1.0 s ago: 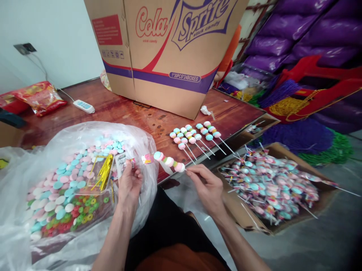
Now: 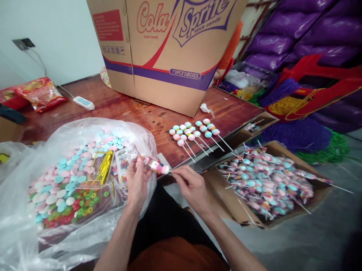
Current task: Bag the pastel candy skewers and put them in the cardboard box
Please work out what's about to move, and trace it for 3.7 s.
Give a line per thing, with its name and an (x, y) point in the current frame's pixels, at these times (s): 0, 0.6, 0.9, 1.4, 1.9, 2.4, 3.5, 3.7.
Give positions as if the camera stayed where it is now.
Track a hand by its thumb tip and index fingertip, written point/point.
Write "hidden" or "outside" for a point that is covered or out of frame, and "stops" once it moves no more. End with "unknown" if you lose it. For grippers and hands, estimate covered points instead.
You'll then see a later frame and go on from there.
pastel candy skewer: (156, 166) (143, 166) (127, 168) (50, 191) (52, 196) (82, 176) (130, 168) (144, 164)
clear printed candy wrapper: (148, 163) (142, 165) (127, 167) (52, 189) (54, 193) (84, 174) (131, 164) (145, 162)
gold twist tie: hidden hidden hidden hidden (99, 181) (83, 190) (129, 183) (140, 180)
left hand: (144, 157)/(145, 159) (147, 164)/(151, 165) (136, 170)/(143, 170) (71, 197)/(75, 202) (65, 201)/(66, 206) unknown
right hand: (176, 174)/(170, 175) (160, 181)/(161, 189) (145, 182)/(144, 186) (98, 187)/(102, 195) (103, 171)/(99, 172) (95, 188)/(93, 191) (134, 181)/(136, 185) (143, 178)/(141, 179)

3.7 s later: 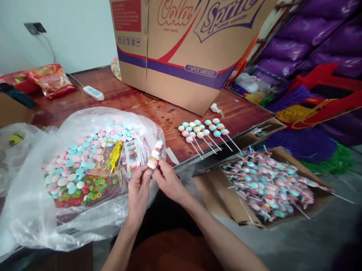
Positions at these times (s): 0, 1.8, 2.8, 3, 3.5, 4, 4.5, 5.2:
pastel candy skewer: (186, 134) (186, 134) (186, 134) (186, 134) (186, 134) (171, 151) (169, 162) (155, 158)
clear printed candy wrapper: hidden (133, 150) (161, 164) (164, 160) (154, 153) (143, 151) (149, 156) (154, 156)
left hand: (151, 169)/(152, 169) (138, 158)/(139, 158) (164, 156)/(159, 161) (160, 156)/(156, 160) (146, 149)/(142, 154) (135, 146)/(135, 153) (139, 149)/(139, 153) (158, 154)/(157, 155)

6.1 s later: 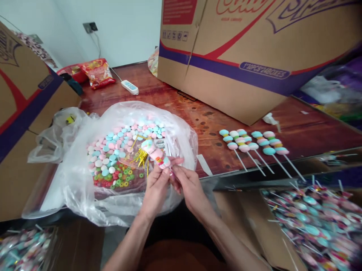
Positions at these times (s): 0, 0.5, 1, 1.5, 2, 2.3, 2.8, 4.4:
pastel candy skewer: (157, 155) (111, 158) (150, 153) (177, 155) (183, 157) (190, 159) (190, 154) hidden
clear printed candy wrapper: (156, 154) (111, 156) (151, 152) (177, 153) (182, 154) (190, 157) (188, 152) hidden
gold twist tie: hidden (134, 161) (147, 166) (167, 166) (176, 174) (181, 173) (184, 168) hidden
left hand: (169, 168)/(172, 165) (119, 167)/(119, 173) (148, 164)/(149, 168) (172, 170)/(167, 172) (179, 172)/(171, 179) (183, 172)/(183, 172) (188, 172)/(183, 170) (167, 158)/(168, 160)
right hand: (173, 167)/(172, 182) (142, 159)/(141, 161) (153, 171)/(152, 177) (174, 169)/(173, 175) (182, 173)/(184, 178) (185, 172)/(185, 174) (194, 176)/(184, 174) unknown

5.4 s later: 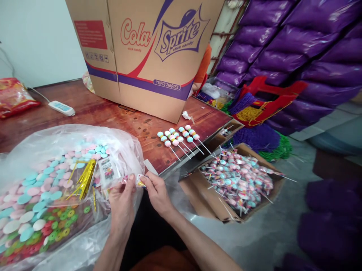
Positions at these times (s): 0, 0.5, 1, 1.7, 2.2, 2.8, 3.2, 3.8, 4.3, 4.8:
pastel candy skewer: (164, 139) (164, 139) (164, 139) (138, 178) (138, 183) (134, 182) (133, 182) (134, 181) (130, 183) (129, 186)
clear printed candy wrapper: (132, 181) (130, 173) (116, 174) (109, 176) (117, 177) stops
left hand: (134, 177)/(130, 180) (122, 171)/(120, 177) (105, 170)/(109, 171) (100, 173)/(106, 174) (106, 174)/(110, 175) (105, 173)/(109, 176) (110, 175)/(114, 178) (110, 177)/(114, 176) (119, 177)/(117, 178) (117, 177)/(121, 177)
right hand: (142, 176)/(147, 188) (156, 157)/(157, 168) (172, 145)/(172, 148) (156, 185)/(152, 188) (156, 187)/(152, 192) (152, 188)/(149, 193) (151, 188)/(146, 192) (152, 184)/(146, 189) (147, 188)/(143, 192) (141, 194)/(142, 201)

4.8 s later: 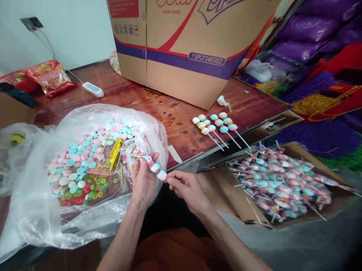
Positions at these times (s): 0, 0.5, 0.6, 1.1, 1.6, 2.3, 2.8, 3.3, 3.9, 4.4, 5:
pastel candy skewer: (154, 168) (153, 165) (154, 165) (150, 161) (148, 162) (145, 157) (136, 156) (103, 164) (72, 171) (97, 162) (129, 150)
clear printed candy wrapper: (143, 159) (143, 157) (144, 158) (145, 157) (145, 159) (143, 156) (135, 154) (102, 164) (69, 170) (95, 161) (128, 149)
gold twist tie: hidden hidden hidden hidden hidden hidden hidden hidden hidden (114, 170) (123, 166)
left hand: (144, 157)/(147, 158) (152, 157)/(153, 159) (155, 157)/(155, 160) (151, 158)/(158, 158) (147, 155)/(152, 157) (149, 158)/(153, 158) (152, 163)/(158, 163) (111, 177)/(117, 177) (81, 184)/(86, 187) (98, 177)/(97, 180) (129, 168)/(127, 168)
right hand: (167, 177)/(166, 183) (169, 174)/(163, 178) (169, 174)/(163, 177) (166, 171)/(159, 175) (165, 171)/(159, 175) (164, 178)/(165, 188) (154, 176)/(156, 185) (127, 178)/(130, 188) (121, 180)/(123, 184) (120, 169)/(116, 166) (132, 164)/(133, 165)

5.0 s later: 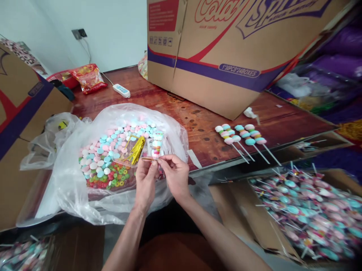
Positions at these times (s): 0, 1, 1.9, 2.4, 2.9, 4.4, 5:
pastel candy skewer: (157, 146) (174, 152) (211, 193) hidden hidden hidden hidden
clear printed candy wrapper: (157, 145) (175, 151) (212, 195) hidden hidden hidden hidden
clear printed candy wrapper: hidden hidden hidden hidden (157, 147) (189, 162) (188, 152)
gold twist tie: (150, 159) (167, 165) (214, 172) hidden hidden hidden hidden
left hand: (158, 162)/(155, 162) (173, 167)/(169, 166) (199, 162)/(203, 173) (243, 192)/(244, 196) (160, 155)/(161, 155) (185, 157)/(178, 159) (179, 148)/(175, 153)
right hand: (159, 159)/(159, 161) (172, 164)/(175, 171) (215, 171)/(210, 175) unknown

